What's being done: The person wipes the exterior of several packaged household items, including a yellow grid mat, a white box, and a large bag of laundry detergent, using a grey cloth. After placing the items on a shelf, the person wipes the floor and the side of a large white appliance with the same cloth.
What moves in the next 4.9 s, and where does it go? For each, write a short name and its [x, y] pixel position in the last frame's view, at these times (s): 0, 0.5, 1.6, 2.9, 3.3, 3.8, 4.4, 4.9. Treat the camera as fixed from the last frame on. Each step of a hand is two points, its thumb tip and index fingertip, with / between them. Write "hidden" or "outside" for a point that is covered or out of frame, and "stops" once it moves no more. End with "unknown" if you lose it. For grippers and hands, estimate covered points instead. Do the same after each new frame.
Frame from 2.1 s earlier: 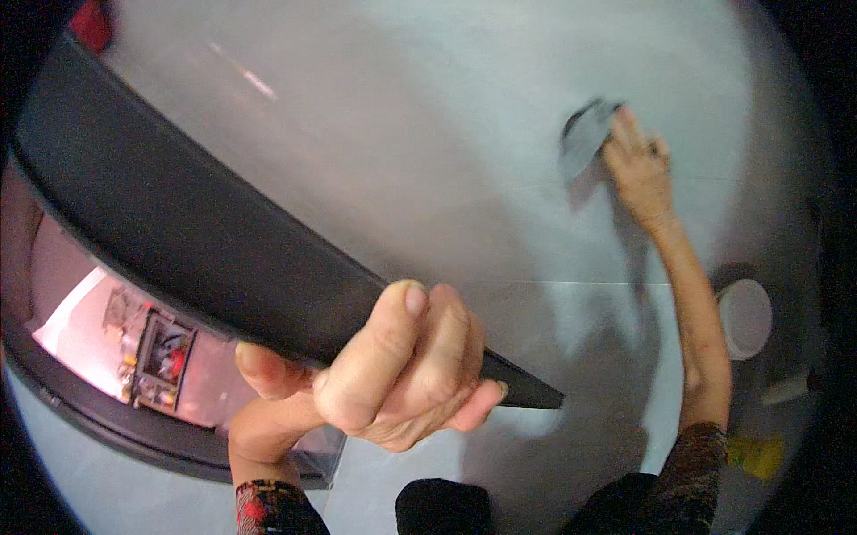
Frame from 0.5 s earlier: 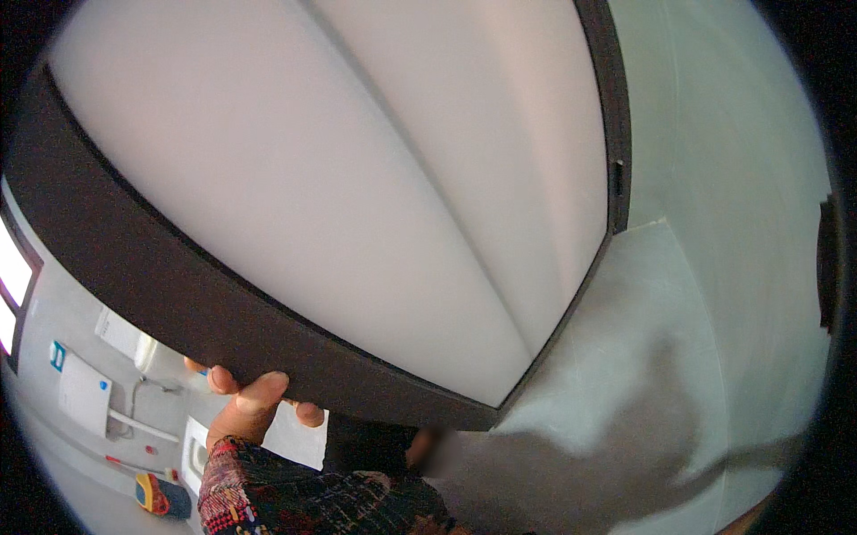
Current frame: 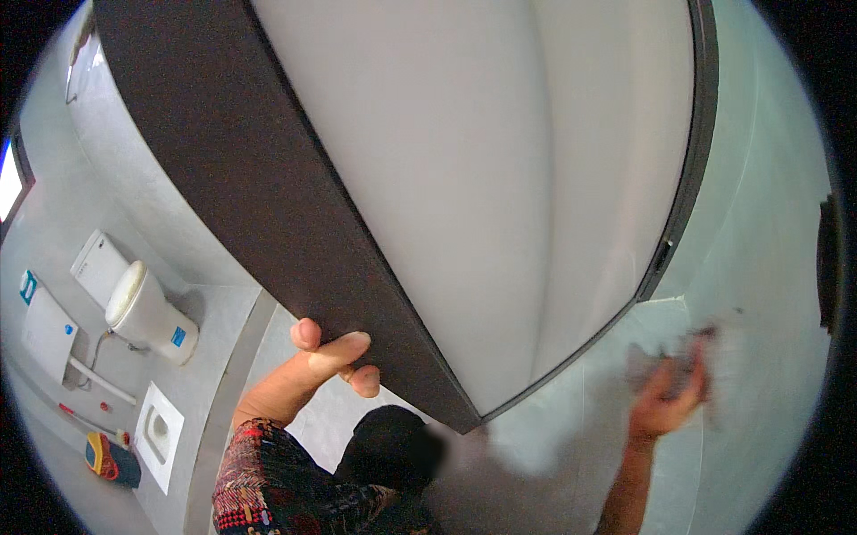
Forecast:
grey cloth: [669, 368] [332, 233] outside [670, 185] [639, 153] [574, 100] [598, 317] [547, 223]
frosted glass door with dark frame: [449, 201] [439, 96] [418, 95] [474, 119] [468, 122] [478, 147] [494, 179] [484, 172]
left hand: [356, 361]/[310, 348] [352, 286]/[306, 243] [349, 216]/[323, 187] [310, 219]/[283, 205] [328, 201]/[301, 183] [317, 194]/[290, 179] [313, 180]/[277, 169] [314, 188]/[282, 174]
right hand: [670, 369]/[695, 351] [353, 254]/[344, 230] [489, 38]/[513, 6] [650, 180]/[672, 184] [586, 161]/[620, 153] [540, 137]/[567, 111] [615, 298]/[624, 305] [483, 258]/[510, 232]

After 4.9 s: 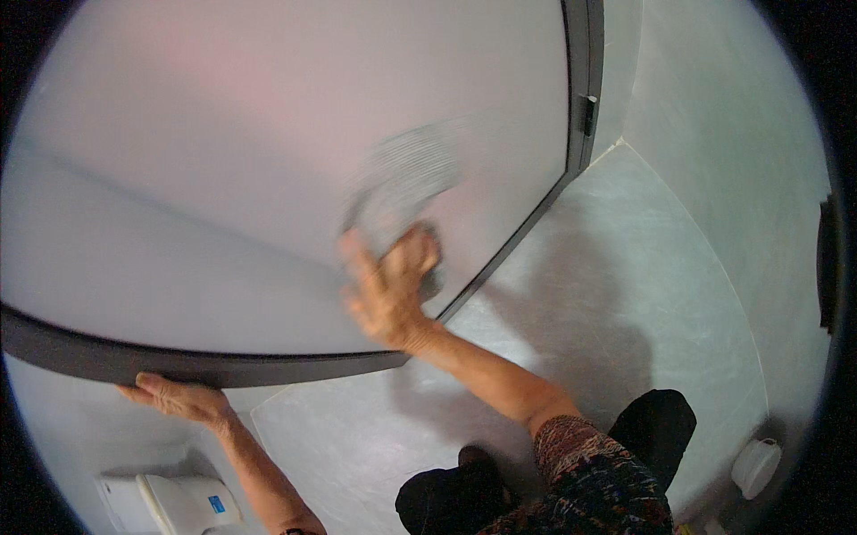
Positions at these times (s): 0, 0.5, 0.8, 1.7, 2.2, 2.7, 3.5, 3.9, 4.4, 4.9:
grey cloth: [399, 187] [510, 218] [465, 293] [156, 256] [287, 328] outside outside [540, 75] outside outside
frosted glass door with dark frame: [288, 174] [289, 203] [289, 227] [266, 137] [237, 113] [243, 112] [253, 122] [263, 104] [280, 84] [270, 66]
left hand: [138, 378]/[118, 371] [139, 372]/[116, 358] [141, 369]/[114, 358] [162, 372]/[168, 295] [175, 361]/[177, 292] [205, 318]/[172, 303] [232, 305]/[160, 340] [214, 318]/[159, 343] [197, 332]/[154, 352] [197, 339]/[155, 356]
right hand: [350, 287]/[356, 240] [464, 234]/[498, 213] [446, 292]/[470, 282] [229, 319]/[188, 328] [314, 315]/[300, 315] outside outside [546, 17]/outside outside outside

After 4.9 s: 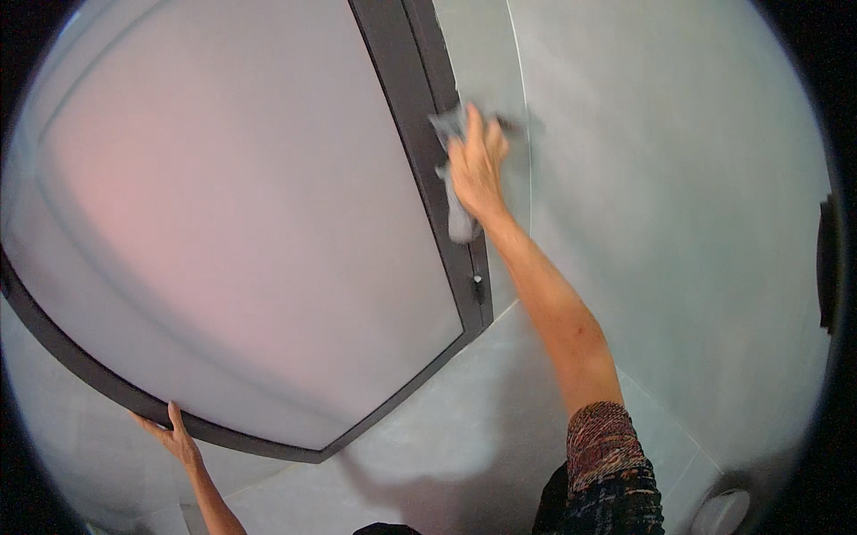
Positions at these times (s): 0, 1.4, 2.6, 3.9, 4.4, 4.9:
grey cloth: [455, 140] [538, 58] [556, 208] [588, 94] [808, 178] [660, 29]
frosted glass door with dark frame: [241, 227] [357, 208] stops
left hand: [167, 407]/[132, 406] [526, 399]/[527, 382] [547, 425]/[556, 404] [550, 443]/[562, 418] [540, 447]/[551, 425] [536, 446]/[547, 424]
right hand: [454, 145]/[475, 110] [526, 93]/[528, 68] [578, 226]/[567, 210] [606, 121]/[601, 112] [795, 191]/[805, 161] [647, 48]/[641, 18]

